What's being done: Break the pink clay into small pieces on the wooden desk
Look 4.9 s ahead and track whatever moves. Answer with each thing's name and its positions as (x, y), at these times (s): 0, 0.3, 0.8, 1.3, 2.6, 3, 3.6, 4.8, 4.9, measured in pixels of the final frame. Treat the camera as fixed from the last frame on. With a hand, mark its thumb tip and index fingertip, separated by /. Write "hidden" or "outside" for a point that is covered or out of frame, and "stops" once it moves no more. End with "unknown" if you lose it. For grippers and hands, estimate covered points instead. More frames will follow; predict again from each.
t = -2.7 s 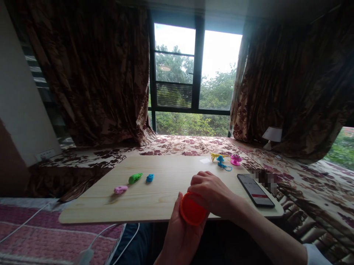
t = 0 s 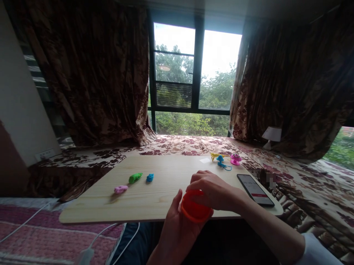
orange clay bowl: (196, 207) (198, 211) (197, 207) (198, 211) (191, 205) (188, 209) (189, 208) (184, 205) (185, 205)
right hand: (193, 199)/(191, 199) (193, 201)/(192, 202) (196, 202)/(190, 199) (193, 204)/(190, 205) (190, 217)/(183, 184) (179, 232)/(176, 202) (180, 219)/(176, 205) (174, 215)/(175, 202) (176, 217)/(174, 196)

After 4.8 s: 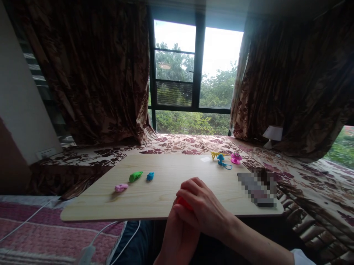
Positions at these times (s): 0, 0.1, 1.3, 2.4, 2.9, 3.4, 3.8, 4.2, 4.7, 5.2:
orange clay bowl: (185, 204) (186, 204) (187, 205) (187, 202) (186, 199) (193, 201) (185, 203) (186, 203) (188, 202) (188, 207)
left hand: (187, 201)/(187, 189) (187, 200)/(187, 188) (191, 198)/(193, 188) (190, 199)/(191, 189) (180, 195)/(187, 189) (186, 194)/(195, 189) (183, 194)/(192, 186) (185, 198)/(189, 187) (187, 196)/(192, 186) (188, 198)/(192, 191)
right hand: (175, 214)/(175, 201) (176, 216)/(175, 195) (180, 210)/(181, 198) (178, 207)/(177, 191) (199, 210)/(196, 172) (194, 218)/(190, 181) (177, 209)/(177, 188) (177, 209)/(176, 192) (178, 214)/(178, 188) (179, 216)/(175, 200)

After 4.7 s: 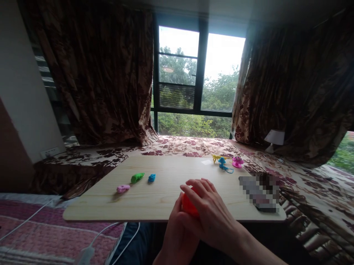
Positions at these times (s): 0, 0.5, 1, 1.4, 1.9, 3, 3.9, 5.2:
right hand: (180, 216)/(180, 189) (181, 218)/(178, 202) (180, 209)/(177, 196) (181, 218)/(177, 201) (181, 215)/(179, 199) (182, 211)/(182, 187) (187, 217)/(189, 177) (180, 218)/(180, 190)

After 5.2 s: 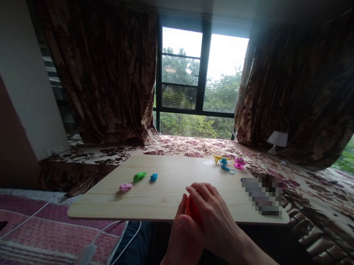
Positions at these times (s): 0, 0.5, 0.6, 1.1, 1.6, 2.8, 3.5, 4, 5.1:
orange clay bowl: (193, 208) (192, 210) (192, 209) (192, 208) (197, 206) (193, 200) (200, 199) (200, 200) (203, 200)
left hand: (188, 202)/(193, 193) (188, 206)/(190, 191) (188, 202)/(192, 189) (192, 202)/(195, 193) (192, 199)/(197, 190) (187, 195)/(194, 190) (190, 196)/(199, 189) (190, 196)/(198, 187) (193, 197)/(201, 190)
right hand: (184, 218)/(184, 190) (181, 221)/(182, 193) (181, 222)/(182, 194) (184, 206)/(183, 201) (189, 214)/(185, 192) (206, 186)/(201, 169) (216, 190)/(207, 174) (206, 216)/(201, 181) (196, 218)/(190, 190)

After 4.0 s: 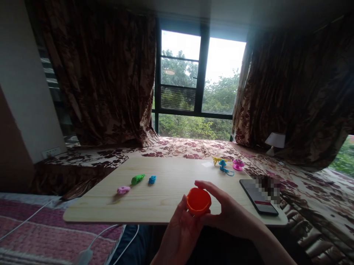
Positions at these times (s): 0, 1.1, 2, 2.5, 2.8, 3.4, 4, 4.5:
orange clay bowl: (199, 202) (201, 202) (200, 208) (206, 215) (206, 215) (208, 216) (205, 221) (205, 223)
left hand: (189, 198)/(197, 189) (192, 199)/(199, 192) (191, 201)/(201, 197) (196, 202)/(211, 200) (197, 203)/(210, 201) (206, 207)/(209, 202) (210, 218)/(210, 209) (210, 217)/(210, 210)
right hand: (205, 218)/(199, 182) (194, 220)/(189, 192) (206, 201)/(197, 184) (202, 206)/(196, 206) (203, 205)/(196, 203) (206, 203)/(200, 201) (207, 206)/(200, 209) (205, 208)/(200, 210)

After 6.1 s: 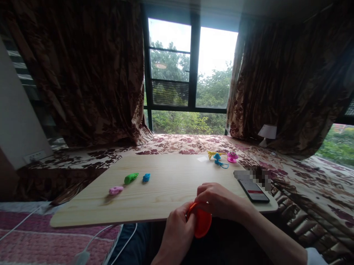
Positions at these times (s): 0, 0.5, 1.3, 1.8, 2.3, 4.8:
orange clay bowl: (200, 219) (199, 215) (200, 214) (200, 213) (197, 209) (203, 175)
left hand: (196, 210)/(203, 202) (193, 207)/(197, 201) (190, 207)/(196, 201) (190, 207)/(194, 211) (190, 203)/(192, 196) unknown
right hand: (199, 207)/(202, 212) (198, 202)/(201, 206) (196, 203)/(198, 207) (197, 201)/(198, 203) (199, 200)/(203, 205) (209, 172)/(205, 169)

